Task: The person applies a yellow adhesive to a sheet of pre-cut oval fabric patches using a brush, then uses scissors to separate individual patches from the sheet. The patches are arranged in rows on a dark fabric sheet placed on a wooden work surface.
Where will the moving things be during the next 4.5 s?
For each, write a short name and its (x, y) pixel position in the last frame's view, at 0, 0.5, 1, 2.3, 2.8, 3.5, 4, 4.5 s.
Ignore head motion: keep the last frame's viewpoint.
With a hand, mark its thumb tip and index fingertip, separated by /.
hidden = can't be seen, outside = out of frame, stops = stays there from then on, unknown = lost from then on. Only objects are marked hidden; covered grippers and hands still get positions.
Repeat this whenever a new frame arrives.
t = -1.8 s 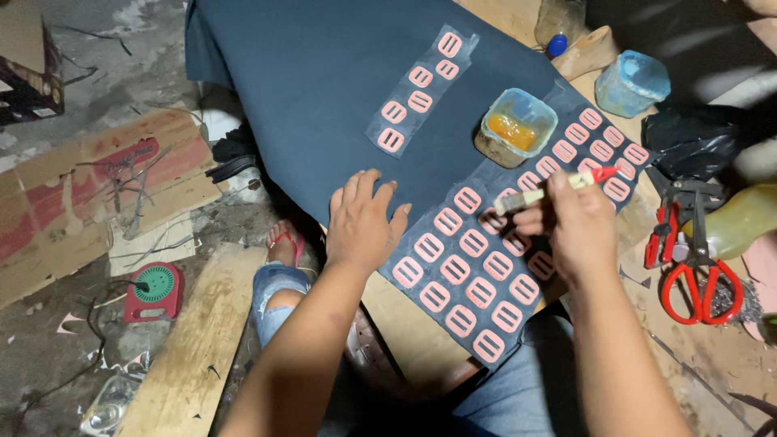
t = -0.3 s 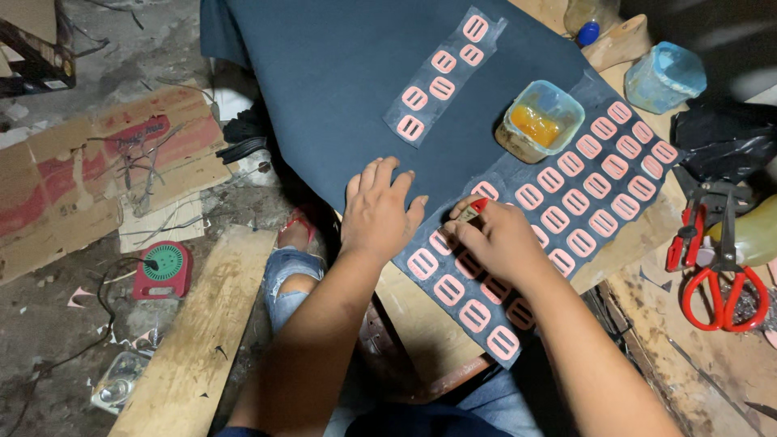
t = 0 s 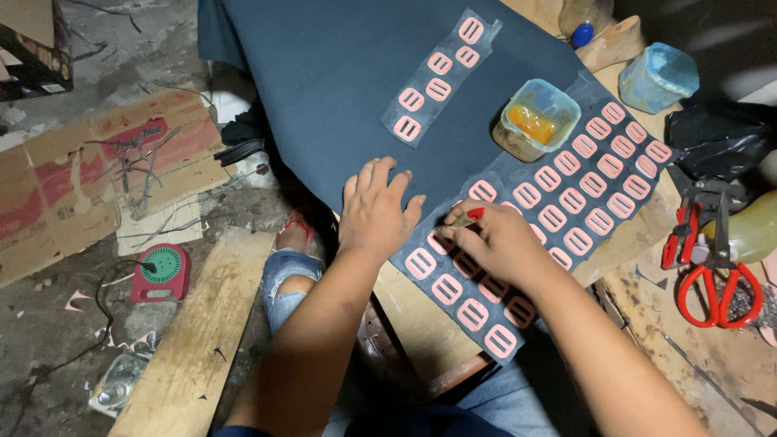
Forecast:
small brush with red-tipped cream handle: (465, 220) (451, 234) (453, 196) (483, 254) (481, 254) (481, 264) (466, 249) (490, 248)
right hand: (449, 233)/(450, 227) (440, 250)/(448, 240) (440, 210)/(450, 202) (468, 260)/(468, 247) (469, 261)/(464, 254) (467, 269)/(465, 262) (453, 253)/(449, 241) (479, 251)/(473, 244)

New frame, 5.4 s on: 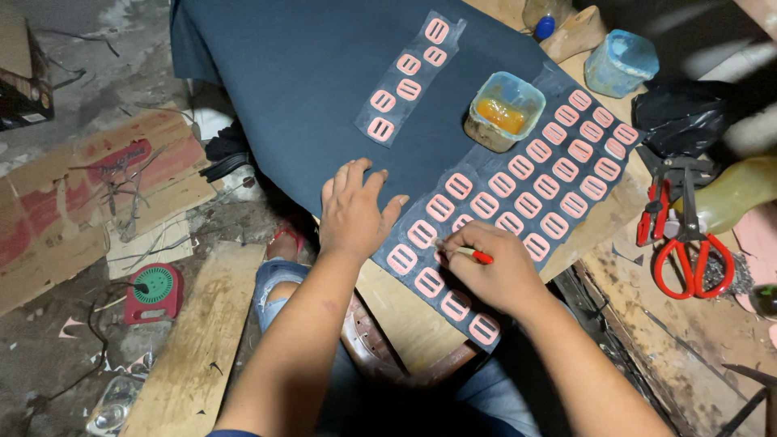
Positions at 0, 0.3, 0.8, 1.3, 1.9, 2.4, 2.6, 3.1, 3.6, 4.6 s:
small brush with red-tipped cream handle: (465, 251) (508, 264) (524, 313) (517, 319) (511, 316) (514, 317) (533, 310) (581, 157) (544, 85) (426, 244)
left hand: (402, 200)/(383, 173) (396, 197)/(380, 175) (390, 219)/(392, 202) (527, 297)/(516, 291) (585, 405)/(582, 364) (367, 218)/(370, 195) (367, 221)/(370, 203) (387, 193)/(381, 169) (394, 198)/(382, 172) (396, 197)/(383, 172)
right hand: (454, 256)/(454, 251) (515, 256)/(504, 257) (546, 304)/(515, 305) (535, 306)/(507, 307) (529, 306)/(504, 312) (533, 304)/(513, 302) (556, 297)/(531, 301) (578, 151)/(571, 159) (529, 81)/(546, 82) (414, 248)/(423, 240)

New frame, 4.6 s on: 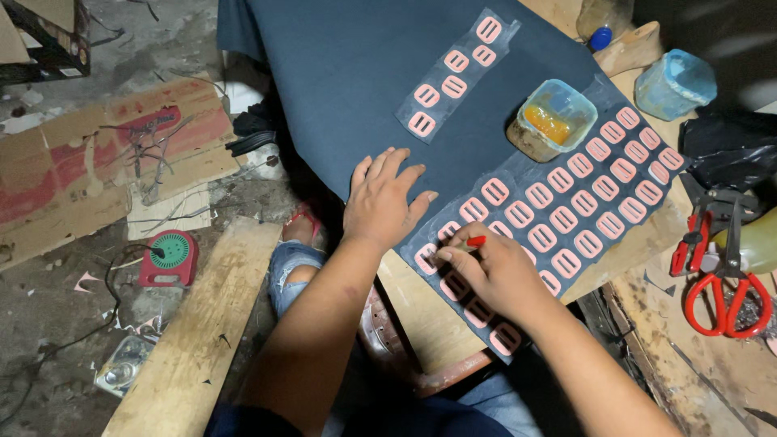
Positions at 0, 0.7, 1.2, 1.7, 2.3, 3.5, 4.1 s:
small brush with red-tipped cream handle: (459, 249) (455, 238) (456, 269) (465, 274) (439, 253) (501, 234) (462, 298)
right hand: (446, 251)/(455, 244) (436, 237)/(451, 234) (444, 276)/(447, 268) (450, 278)/(453, 269) (429, 260)/(432, 249) (505, 238)/(506, 229) (456, 295)/(468, 291)

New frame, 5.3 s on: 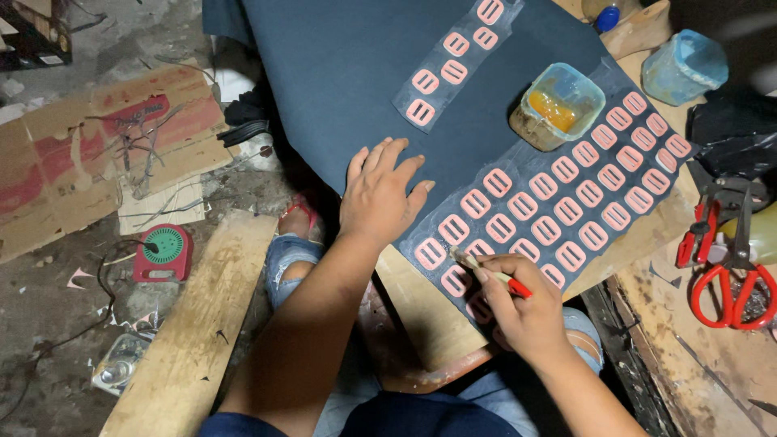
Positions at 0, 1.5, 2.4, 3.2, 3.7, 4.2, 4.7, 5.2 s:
small brush with red-tipped cream handle: (490, 273) (474, 283) (467, 254) (458, 250) (441, 230) (455, 229) (448, 209) (470, 255)
right hand: (484, 277)/(489, 267) (465, 295)/(468, 286) (460, 258)/(462, 252) (446, 253)/(455, 246) (427, 239)/(445, 231) (440, 234)/(451, 227) (430, 217)/(443, 211) (456, 259)/(463, 251)

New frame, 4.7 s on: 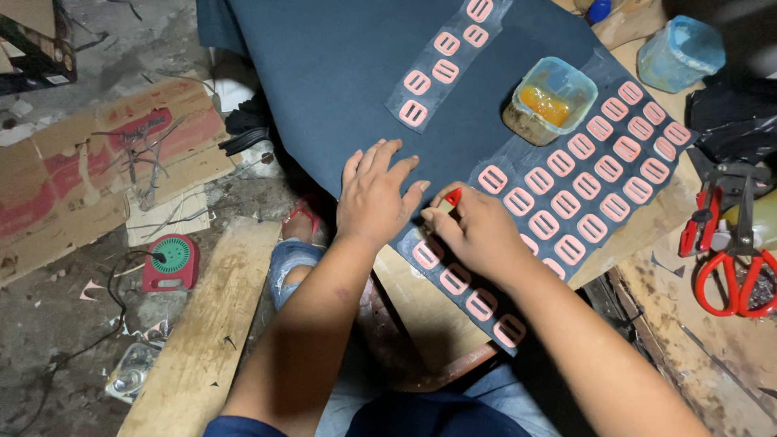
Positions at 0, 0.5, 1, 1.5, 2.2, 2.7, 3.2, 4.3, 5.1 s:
small brush with red-tipped cream handle: (444, 208) (468, 252) (454, 284) (494, 264) (497, 230) (487, 221) (507, 221) (490, 309) (584, 345)
right hand: (427, 216)/(440, 210) (454, 257)/(460, 249) (446, 296)/(443, 281) (482, 273)/(482, 262) (478, 232)/(476, 229) (469, 220)/(473, 218) (481, 220)/(490, 222) (468, 310)/(477, 307) (581, 331)/(565, 329)

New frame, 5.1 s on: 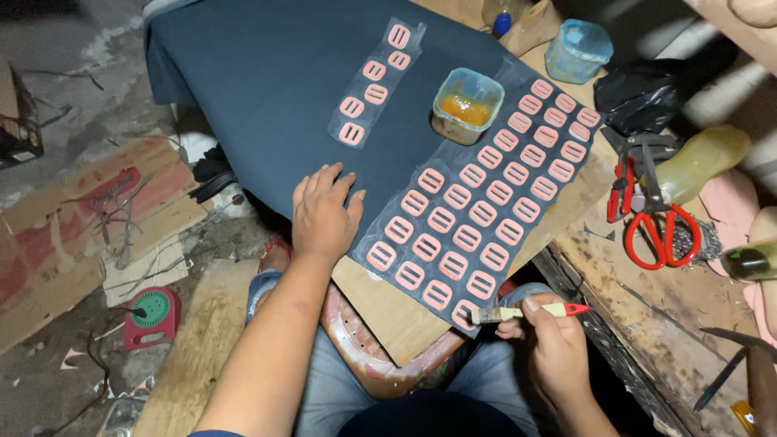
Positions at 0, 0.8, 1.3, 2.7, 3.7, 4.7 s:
small brush with red-tipped cream handle: (527, 312) (549, 344) (548, 356) (492, 163) stops
left hand: (359, 194)/(350, 177) (340, 255)/(339, 236) (329, 302)/(327, 280) (411, 314)/(409, 287) (460, 364)/(448, 313) (418, 336)/(397, 293)
right hand: (534, 305)/(521, 306) (582, 314)/(540, 318) (576, 329)/(543, 329) (442, 316)/(426, 299) (489, 336)/(461, 347) (477, 320)/(475, 325)

